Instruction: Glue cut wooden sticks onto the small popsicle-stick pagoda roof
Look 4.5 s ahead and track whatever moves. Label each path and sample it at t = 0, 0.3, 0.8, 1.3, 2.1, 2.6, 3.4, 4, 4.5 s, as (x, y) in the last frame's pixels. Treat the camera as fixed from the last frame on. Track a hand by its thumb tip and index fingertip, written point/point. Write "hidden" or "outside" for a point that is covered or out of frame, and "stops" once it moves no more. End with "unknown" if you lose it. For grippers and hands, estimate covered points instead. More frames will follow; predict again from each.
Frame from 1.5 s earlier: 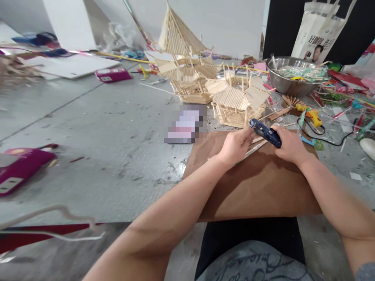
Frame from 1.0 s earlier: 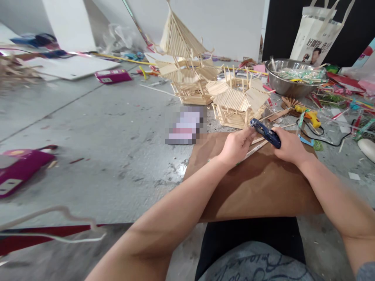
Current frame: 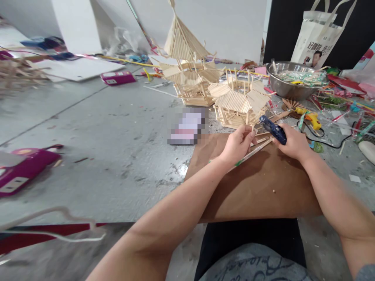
blue cutting pliers: (273, 130) (266, 137) (267, 145) stops
short cut wooden stick: (253, 128) (248, 122) (247, 121) (237, 84) (240, 82) (240, 82) (236, 81) (242, 84) (241, 81)
left hand: (255, 132)/(254, 136) (250, 129)/(247, 133) (250, 125)/(248, 132) (235, 82)/(234, 87) (237, 81)/(236, 83) (237, 80)/(234, 84) (234, 79)/(232, 82) (237, 86)/(239, 91) (236, 86)/(237, 90)
right hand: (274, 139)/(276, 128) (266, 150)/(269, 134) (271, 140)/(269, 135) (273, 101)/(269, 104) (240, 87)/(239, 88) stops

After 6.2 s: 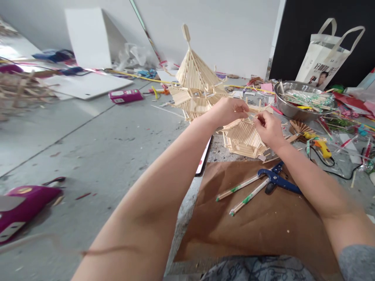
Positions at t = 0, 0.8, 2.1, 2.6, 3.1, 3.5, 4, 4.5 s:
yellow hot glue gun: (321, 145) (321, 145) (322, 146) (339, 127) (335, 123) (337, 129) (316, 143) (315, 136)
short cut wooden stick: (253, 112) (255, 114) (287, 141) (279, 144) (276, 146) (275, 145) (275, 146) (281, 161)
green and clear plastic wrapper: hidden hidden (314, 151) (322, 139) (346, 153) (322, 155) (307, 159) (292, 163)
left hand: (245, 116)/(249, 114) (250, 115)/(248, 116) (283, 147)/(279, 150) (274, 155)/(272, 158) (268, 153)/(268, 155) (268, 152)/(267, 155) (266, 150)/(266, 153) (290, 180)/(283, 183)
right hand: (254, 119)/(254, 120) (253, 120)/(253, 119) (324, 142)/(327, 144) (328, 138)/(331, 139) (329, 140)/(324, 132) (324, 143)/(320, 138) (306, 156)/(306, 156) (308, 146)/(305, 147)

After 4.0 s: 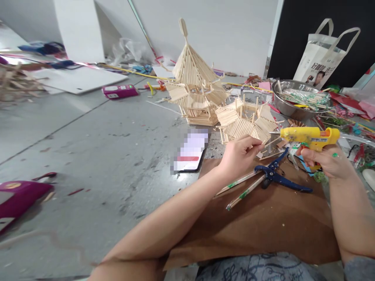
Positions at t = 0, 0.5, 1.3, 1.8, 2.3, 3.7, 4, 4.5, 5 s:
yellow hot glue gun: (311, 139) (310, 132) (304, 137) (295, 141) (355, 118) (308, 144) (308, 144) (306, 144) (306, 149)
short cut wooden stick: (271, 142) (276, 157) (277, 160) (276, 169) (271, 151) (264, 143) (264, 143) (262, 141) (256, 140)
green and clear plastic wrapper: (299, 151) (286, 156) (277, 138) (268, 128) (286, 148) hidden hidden hidden hidden
left hand: (262, 146)/(262, 149) (285, 175)/(278, 178) (279, 167)/(275, 170) (278, 173)/(276, 177) (272, 156)/(271, 159) (263, 147)/(261, 149) (263, 146)/(261, 149) (264, 145)/(260, 148) (259, 134)/(251, 142)
right hand: (301, 152)/(301, 152) (303, 142)/(300, 143) (298, 147)/(293, 144) (285, 152)/(284, 146) (334, 123)/(345, 120) (295, 155)/(299, 156) (295, 155)/(299, 156) (294, 155)/(298, 155) (294, 161)/(295, 157)

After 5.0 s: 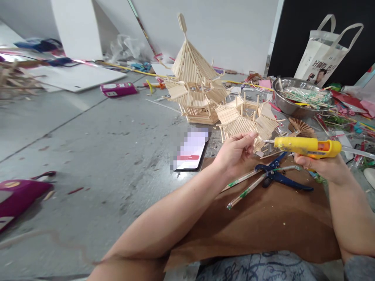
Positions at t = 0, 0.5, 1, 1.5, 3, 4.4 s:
yellow hot glue gun: (308, 148) (305, 149) (303, 149) (304, 148) (316, 137) (315, 137)
short cut wooden stick: (257, 139) (256, 140) (256, 139) (256, 139) (253, 138) (253, 110)
left hand: (260, 133)/(253, 140) (258, 134)/(254, 139) (260, 132)/(252, 140) (259, 132)/(251, 141) (257, 131)/(249, 140) (249, 108)/(244, 114)
right hand: (295, 160)/(296, 156) (292, 162)/(290, 154) (291, 160)/(291, 154) (290, 160)/(290, 152) (314, 140)/(316, 146) (259, 111)/(255, 113)

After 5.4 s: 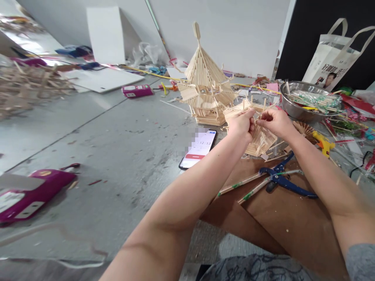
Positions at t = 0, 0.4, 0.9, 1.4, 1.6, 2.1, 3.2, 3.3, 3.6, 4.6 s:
left hand: (254, 109)/(251, 115) (258, 109)/(251, 117) (256, 110)/(250, 116) (248, 111)/(250, 105) (252, 114)/(258, 111) (256, 113)/(254, 114) (258, 110)/(252, 115) (258, 110)/(251, 116) (258, 110)/(251, 116) (235, 105)/(246, 100)
right hand: (255, 122)/(260, 122) (255, 122)/(260, 114) (258, 116)/(257, 115) (258, 116)/(256, 116) (257, 116)/(256, 116) (257, 116)/(257, 114) (257, 117)/(264, 118) stops

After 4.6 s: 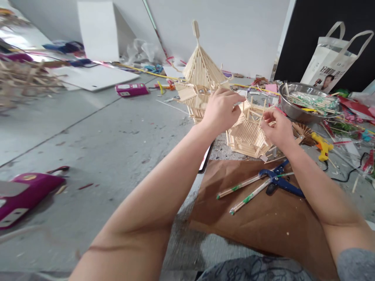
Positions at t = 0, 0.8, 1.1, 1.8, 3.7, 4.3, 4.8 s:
small wooden stick pagoda: (249, 130) (249, 130) (249, 130) (249, 130) (249, 130) (258, 131) (257, 129)
left hand: (235, 106)/(246, 101) (244, 113)/(246, 117) (244, 113)/(247, 116) (244, 113)/(245, 115) (261, 156)/(256, 146) (267, 149)/(264, 151) (263, 148)/(256, 149)
right hand: (262, 122)/(262, 118) (250, 112)/(251, 116) (250, 113)/(250, 114) (251, 113)/(252, 114) (296, 147)/(296, 153) (286, 152)/(281, 150) (274, 154)/(271, 155)

